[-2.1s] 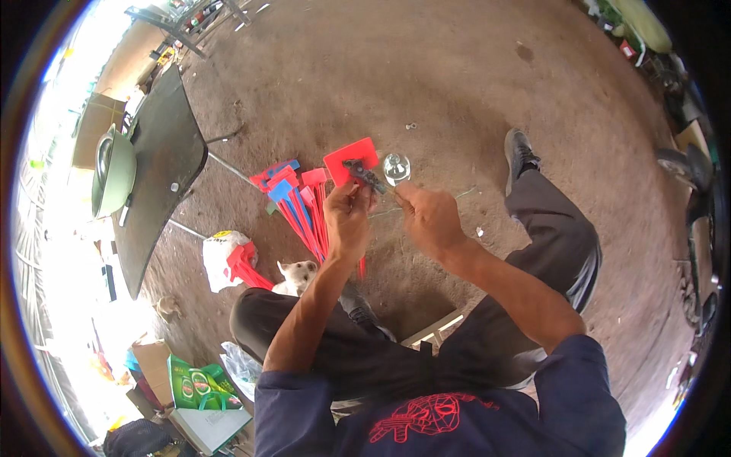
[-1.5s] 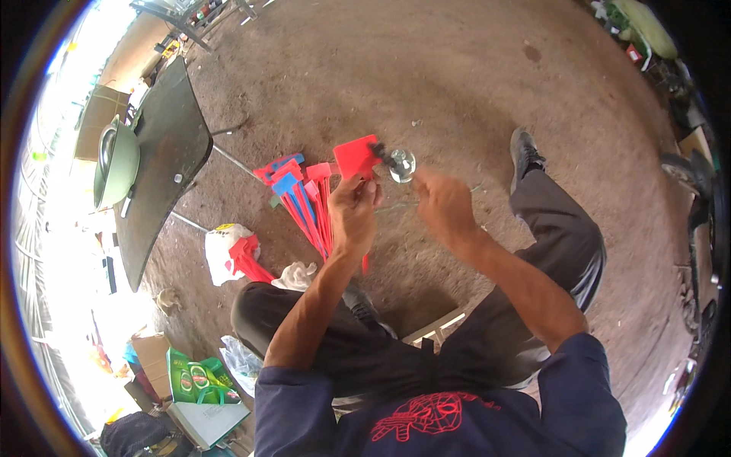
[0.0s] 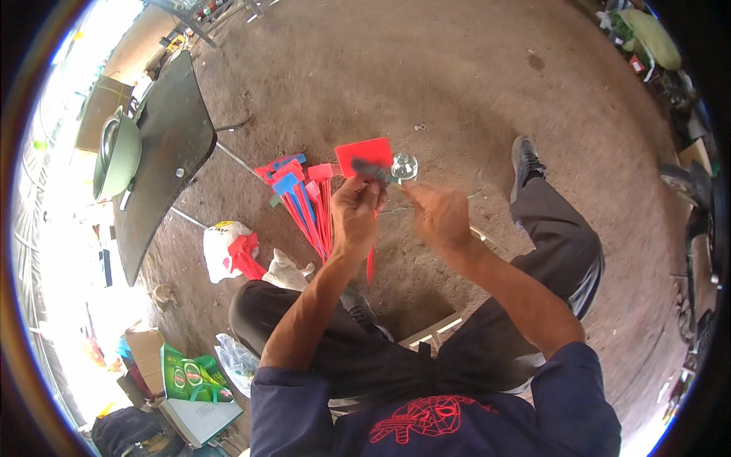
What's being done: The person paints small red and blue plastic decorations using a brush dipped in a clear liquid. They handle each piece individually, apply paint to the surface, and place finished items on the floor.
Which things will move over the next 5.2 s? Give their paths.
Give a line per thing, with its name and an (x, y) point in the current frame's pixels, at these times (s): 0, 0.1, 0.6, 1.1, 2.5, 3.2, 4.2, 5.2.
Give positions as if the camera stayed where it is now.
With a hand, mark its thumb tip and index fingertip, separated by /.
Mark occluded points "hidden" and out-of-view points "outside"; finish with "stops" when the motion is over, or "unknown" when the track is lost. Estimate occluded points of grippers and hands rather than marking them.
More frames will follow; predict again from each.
wooden-handled brush with dark tip: (386, 177) (389, 173) (391, 177) (400, 169) (392, 175) (324, 276) (302, 277) (396, 162)
red plastic T-shaped label stake: (364, 158) (375, 160) (376, 165) (359, 154) (320, 142) (220, 176) (214, 178) (288, 131)
left hand: (380, 184)/(386, 183) (378, 184)/(383, 183) (380, 186)/(386, 182) (370, 182)/(376, 175) (333, 165)/(339, 161) (241, 195)/(246, 188) (234, 194)/(238, 184) (305, 157)/(312, 151)
right hand: (420, 189)/(414, 186) (419, 193)/(412, 189) (423, 187)/(415, 182) (425, 187)/(416, 180) (415, 194)/(417, 198) (336, 286)/(339, 283) (309, 286)/(315, 279) (383, 203)/(384, 206)

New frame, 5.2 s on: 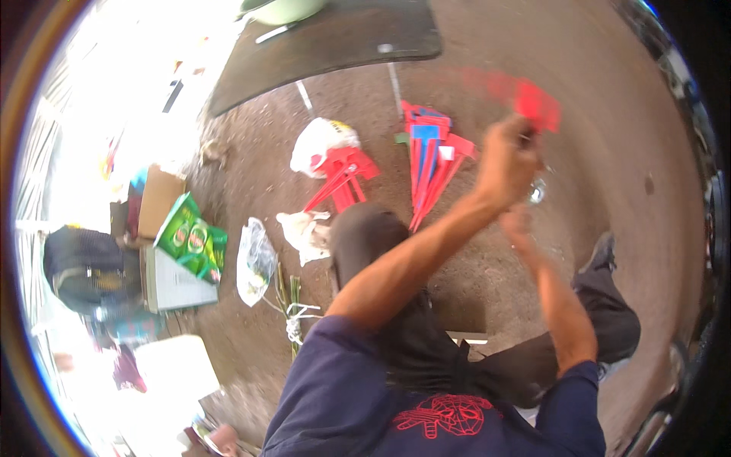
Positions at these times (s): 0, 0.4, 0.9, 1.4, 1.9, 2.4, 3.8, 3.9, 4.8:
wooden-handled brush with dark tip: (553, 187) (620, 174) (575, 183) (568, 187) (570, 187) (567, 188) (574, 186) (584, 181) (582, 179)
red plastic T-shaped label stake: (536, 107) (578, 129) (566, 148) (562, 166) (561, 160) (556, 157) (564, 153) stops
left hand: (536, 136)/(540, 136) (572, 156)/(572, 156) (564, 173)/(566, 177) (555, 193)/(561, 193) (555, 187)/(558, 188) (549, 181)/(556, 181) (559, 174)/(561, 178) stops
right hand: (499, 207)/(496, 210) (615, 191)/(607, 185) (582, 206)/(576, 206) (573, 211)/(572, 210) (573, 211)/(570, 215) (565, 213)/(564, 212) (584, 219)/(584, 209) (584, 219)/(584, 206) (579, 220)/(582, 199)

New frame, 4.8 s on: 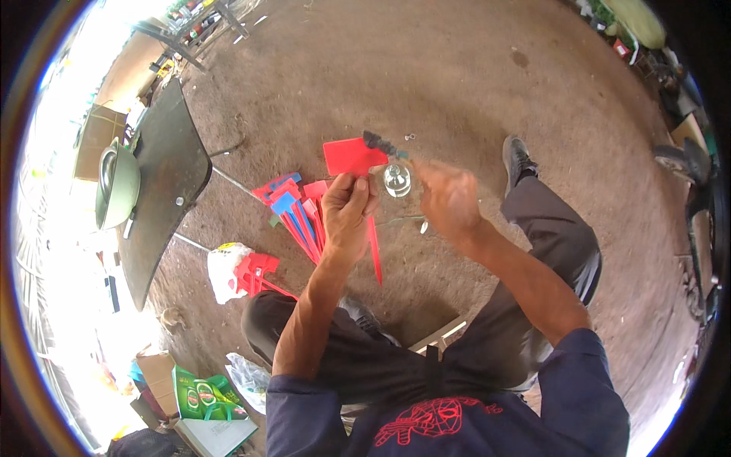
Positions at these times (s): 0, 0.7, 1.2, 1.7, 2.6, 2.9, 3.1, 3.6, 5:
wooden-handled brush with dark tip: (396, 153) (386, 167) (396, 160) (392, 164) (378, 177) (386, 169) (388, 175) (408, 151) (382, 180)
red plastic T-shaped label stake: (355, 157) (350, 157) (353, 159) (348, 158) (371, 163) (372, 167) (372, 169) (338, 158) (374, 167)
left hand: (361, 180)/(370, 182) (359, 180)/(363, 187) (363, 181)/(367, 187) (358, 182)/(363, 185) (371, 190)/(377, 183) (373, 193)/(379, 189) (370, 189)/(376, 190) (344, 182)/(350, 183) (369, 191)/(372, 195)
right hand: (424, 190)/(410, 170) (422, 195)/(409, 177) (425, 191)/(412, 170) (426, 193)/(411, 171) (419, 198)/(403, 177) (423, 195)/(410, 173) (423, 199)/(409, 177) (434, 184)/(429, 167) (423, 192)/(409, 181)

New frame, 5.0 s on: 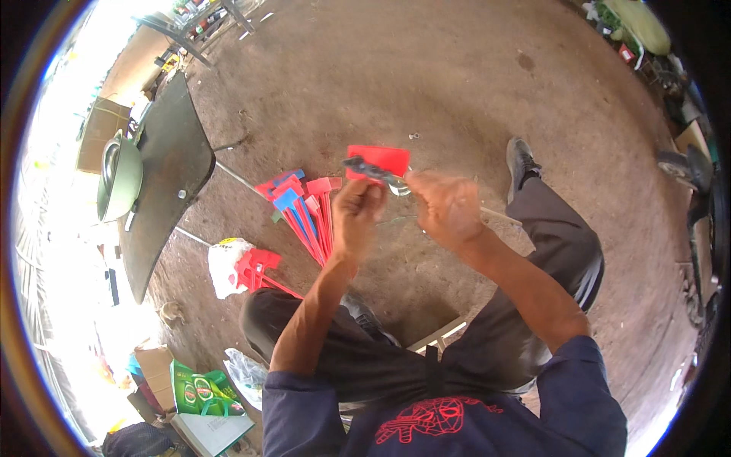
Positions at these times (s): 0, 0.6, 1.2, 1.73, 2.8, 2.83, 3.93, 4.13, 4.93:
wooden-handled brush with dark tip: (385, 176) (385, 170) (387, 164) (387, 163) (414, 140) (412, 143) (384, 181) (386, 176) (419, 131)
red plastic T-shaped label stake: (377, 163) (379, 166) (368, 160) (377, 169) (337, 152) (337, 153) (352, 159) (353, 158) (367, 159)
left hand: (371, 187)/(374, 192) (372, 186)/(377, 188) (364, 182)/(372, 184) (365, 186)/(371, 190) (337, 173)/(340, 175) (338, 173)/(341, 175) (353, 180)/(359, 175) (354, 181)/(360, 176) (370, 179)/(375, 177)
right hand: (426, 188)/(412, 177) (428, 187)/(419, 182) (421, 187)/(414, 184) (423, 191)/(410, 181) (438, 166)/(434, 163) (437, 166)/(434, 164) (420, 181)/(425, 186) (418, 181)/(424, 188) (442, 157)/(439, 156)

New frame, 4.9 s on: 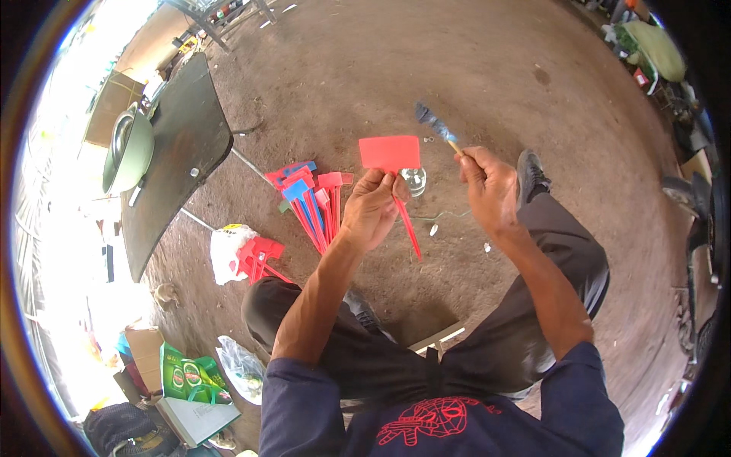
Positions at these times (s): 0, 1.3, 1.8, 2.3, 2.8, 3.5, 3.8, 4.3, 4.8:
wooden-handled brush with dark tip: (445, 133) (405, 166) (384, 195) (398, 221) (394, 229) (395, 234) (397, 230) (404, 231) (409, 238)
red plastic T-shaped label stake: (389, 154) (388, 180) (288, 240) (255, 248) (250, 254) (243, 254) stops
left hand: (393, 175)/(398, 173) (391, 201)/(394, 208) (295, 254)/(294, 254) (267, 258)/(252, 260) (261, 266)/(255, 267) (265, 273)/(251, 279) (277, 244)/(268, 243) (325, 221)/(312, 216) (320, 218)/(316, 221)
right hand: (465, 160)/(462, 159) (430, 187)/(433, 192) (401, 212)/(408, 215) (416, 231)/(421, 232) (412, 237)/(416, 238) (414, 242)/(416, 240) (414, 240)/(417, 238) (423, 241)/(426, 241) (429, 247)/(433, 246)

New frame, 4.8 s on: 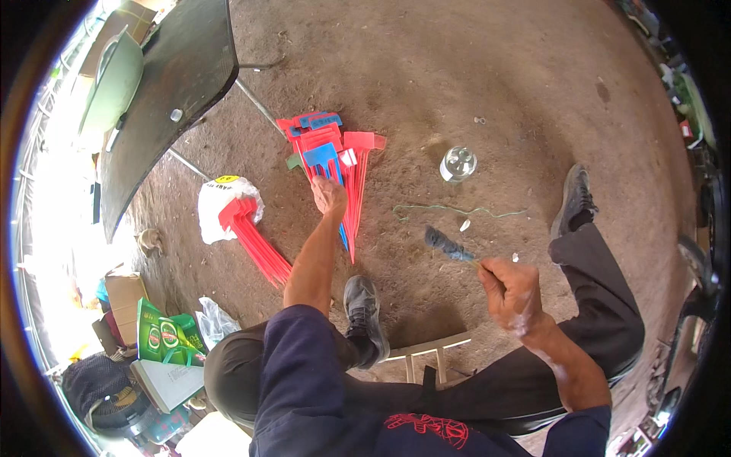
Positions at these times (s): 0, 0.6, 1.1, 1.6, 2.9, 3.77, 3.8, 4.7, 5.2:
wooden-handled brush with dark tip: (459, 252) (461, 255) (521, 174) (490, 181) (455, 197) (469, 194) (468, 193) (466, 194) (492, 176)
blue plastic T-shaped label stake: (321, 154) (305, 162) (394, 79) (481, 189) (490, 191) (466, 175) (466, 174) (470, 185) (462, 178)
left hand: (334, 182)/(328, 184) (326, 181)/(320, 181) (378, 122)/(385, 117) (429, 202)/(439, 193) (444, 210)/(446, 220) (431, 207)/(435, 207) (430, 206)/(434, 206) (439, 204)/(443, 204) (428, 200)/(431, 207)
right hand: (482, 271)/(485, 271) (486, 272)/(489, 271) (523, 210)/(514, 223) (500, 216)/(492, 222) (474, 224)/(476, 229) (477, 229)/(478, 229) (477, 230)/(477, 231) (472, 222)/(472, 223) (493, 206)/(485, 215)

